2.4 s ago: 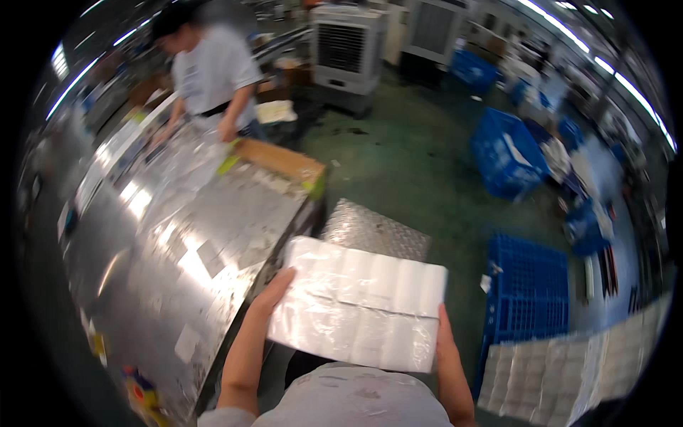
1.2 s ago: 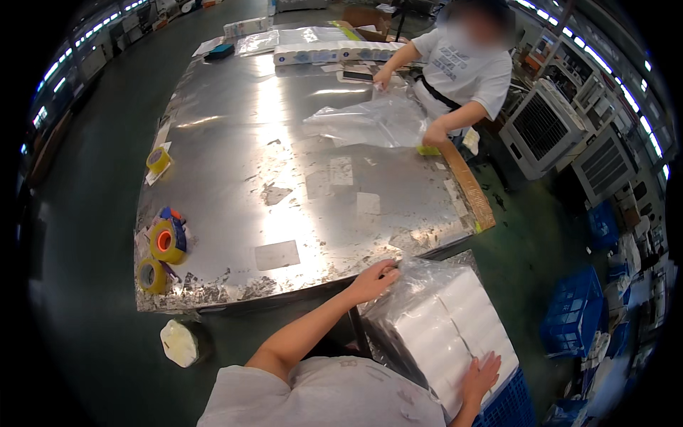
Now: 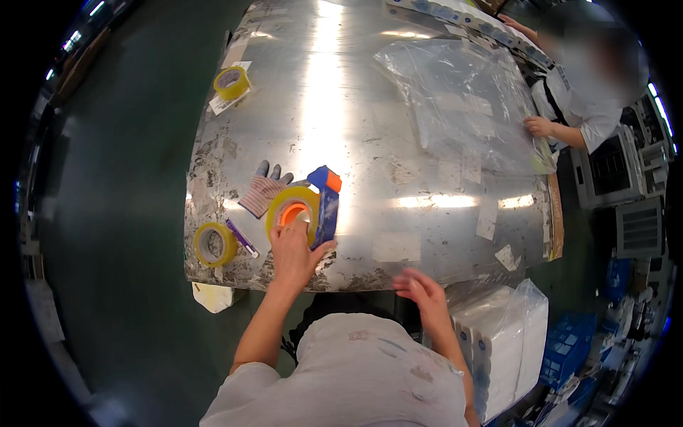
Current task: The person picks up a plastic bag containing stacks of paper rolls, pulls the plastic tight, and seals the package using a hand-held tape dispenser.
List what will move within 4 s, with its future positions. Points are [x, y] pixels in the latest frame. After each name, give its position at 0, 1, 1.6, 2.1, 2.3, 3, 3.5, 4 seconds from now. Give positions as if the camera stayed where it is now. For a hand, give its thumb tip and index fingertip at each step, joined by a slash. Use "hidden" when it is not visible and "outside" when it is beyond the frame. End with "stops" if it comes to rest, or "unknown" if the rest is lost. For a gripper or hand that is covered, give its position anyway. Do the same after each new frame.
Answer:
blue and orange tape dispenser: [305, 210] [450, 315] [455, 363] [457, 402] [456, 410] [446, 426] [471, 414] [460, 409]
left hand: [334, 245]/[308, 234] [438, 260]/[440, 269] [486, 335]/[458, 337] [496, 373]/[475, 372] [486, 389]/[464, 386] [547, 373]/[544, 359] [542, 361]/[541, 344] [518, 342]/[519, 335]
right hand: [410, 282]/[405, 267] [438, 337]/[460, 312] [431, 371]/[464, 366] [432, 405]/[461, 405] [432, 412]/[458, 416] [421, 425]/outside [449, 415]/[469, 420] [442, 408]/[460, 414]

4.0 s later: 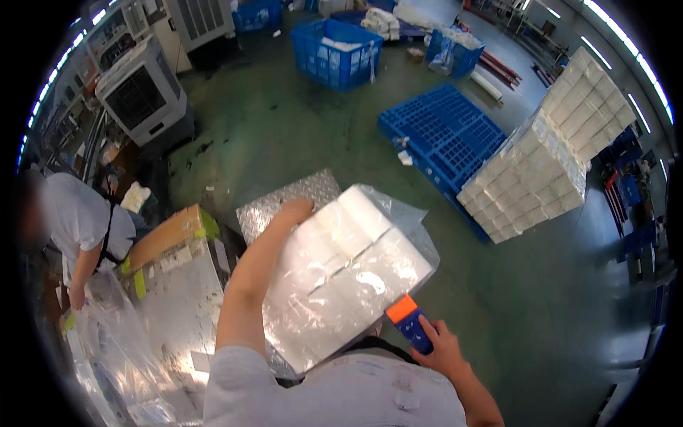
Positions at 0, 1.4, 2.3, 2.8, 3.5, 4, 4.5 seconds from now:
blue and orange tape dispenser: [412, 326] [415, 327] [445, 338] [400, 350] [397, 366] [393, 364] [406, 348]
left hand: [315, 213]/[309, 210] [391, 335]/[397, 306] [437, 277]/[438, 308] [405, 297]/[382, 319] [278, 230]/[265, 238] [276, 249]/[281, 249] [346, 362]/[352, 345]
right hand: [413, 350]/[421, 318] [411, 338]/[408, 313] [445, 357]/[465, 330] [406, 367]/[415, 342] [399, 392]/[404, 363] [390, 363]/[396, 345] [399, 348]/[407, 334]

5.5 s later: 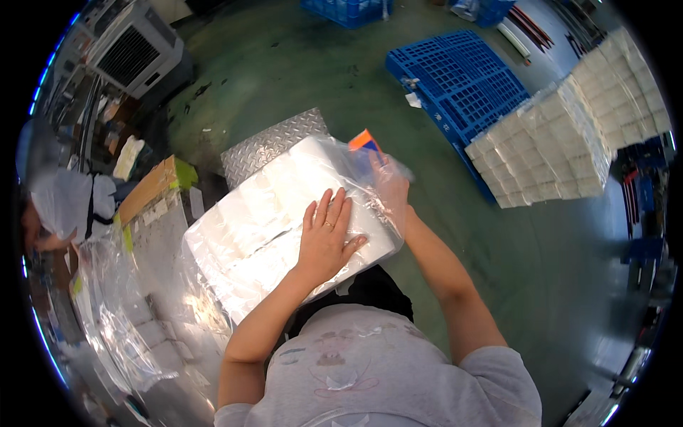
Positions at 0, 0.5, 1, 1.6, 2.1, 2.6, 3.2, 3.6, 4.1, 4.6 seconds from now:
plastic-wrapped pack of paper rolls: [293, 230] [283, 238] [283, 239] [274, 246] [279, 244] [279, 237] stops
blue and orange tape dispenser: [374, 160] [303, 138] [317, 173] [306, 184] [222, 224] [199, 262] [200, 265] [211, 259] [217, 258] [270, 270]
left hand: [361, 238]/[347, 201] [301, 216]/[267, 202] [289, 236]/[283, 219] [201, 300]/[193, 296] [262, 263]/[241, 253] [163, 267]/[193, 254] [170, 254]/[193, 258] [180, 244]/[202, 253] [222, 302]/[193, 259] [264, 309]/[237, 273]
right hand: [366, 180]/[372, 151] [310, 168]/[304, 132] [343, 199]/[341, 139] [328, 204]/[319, 150] [249, 244]/[220, 191] [224, 266]/[185, 245] [225, 265]/[184, 251] [233, 269]/[187, 244] [235, 243]/[223, 216] [281, 251]/[286, 230]

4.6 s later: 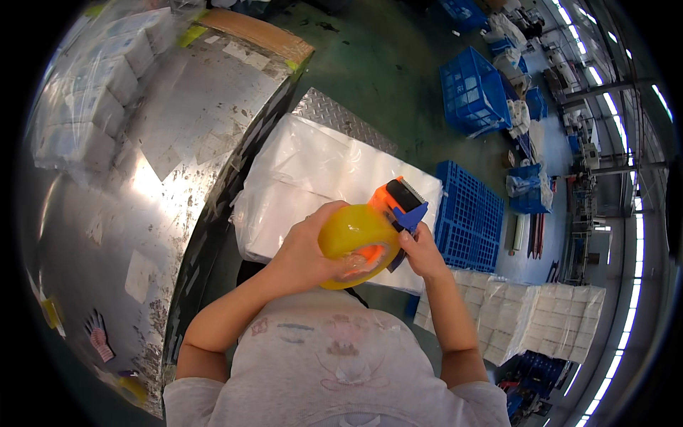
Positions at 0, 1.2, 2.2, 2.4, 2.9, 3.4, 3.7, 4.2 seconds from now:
plastic-wrapped pack of paper rolls: [336, 201] [336, 201] [336, 201] [336, 201] [336, 201] [336, 201] [331, 210] [331, 217]
blue and orange tape dispenser: [371, 235] [370, 261] [413, 215] [342, 77] [373, 187] [371, 181] [374, 182] [471, 244]
left hand: [358, 262]/[346, 209] [350, 245]/[355, 230] [166, 82]/[180, 80] [168, 89]/[178, 88] [276, 163]/[278, 173] [234, 162]/[227, 150] [442, 286]/[446, 261] [401, 260]/[402, 234]
right hand: [395, 232]/[387, 218] [374, 278]/[381, 246] [422, 252]/[433, 192] [383, 127]/[353, 44] [393, 211]/[373, 169] [379, 202]/[362, 163] [369, 190]/[351, 155] [477, 263]/[477, 241]

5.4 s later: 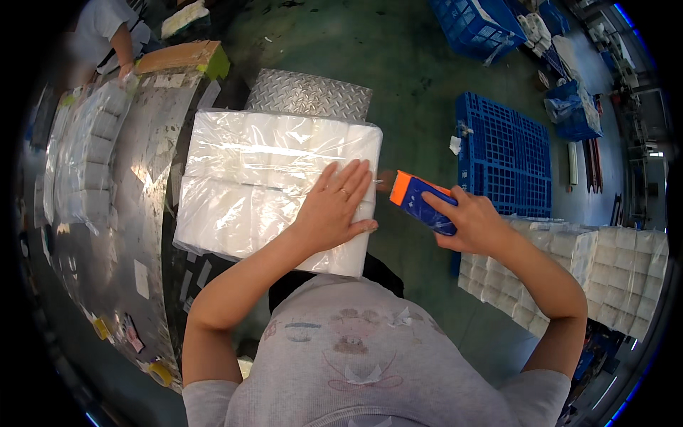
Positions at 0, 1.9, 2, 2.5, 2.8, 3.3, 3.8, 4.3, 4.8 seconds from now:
plastic-wrapped pack of paper rolls: [280, 190] [244, 188] [244, 188] [275, 191] [280, 189] [283, 185] [269, 183] stops
blue and orange tape dispenser: [425, 203] [333, 243] [330, 238] [360, 254] [442, 271] [409, 248] [454, 236] [271, 220] [135, 271]
left hand: [376, 223]/[367, 173] [203, 175]/[209, 187] [202, 186]/[199, 192] [259, 165]/[244, 135] [271, 178]/[260, 141] [370, 280]/[367, 242] [395, 281]/[389, 265] [255, 288]/[273, 254] [149, 278]/[147, 274]
right hand: [443, 235]/[429, 197] [366, 282]/[336, 230] [361, 274]/[335, 223] [392, 299]/[376, 241] [454, 303]/[446, 267] [406, 251]/[411, 236] [477, 250]/[478, 217] [328, 235]/[325, 186] [177, 303]/[150, 264]

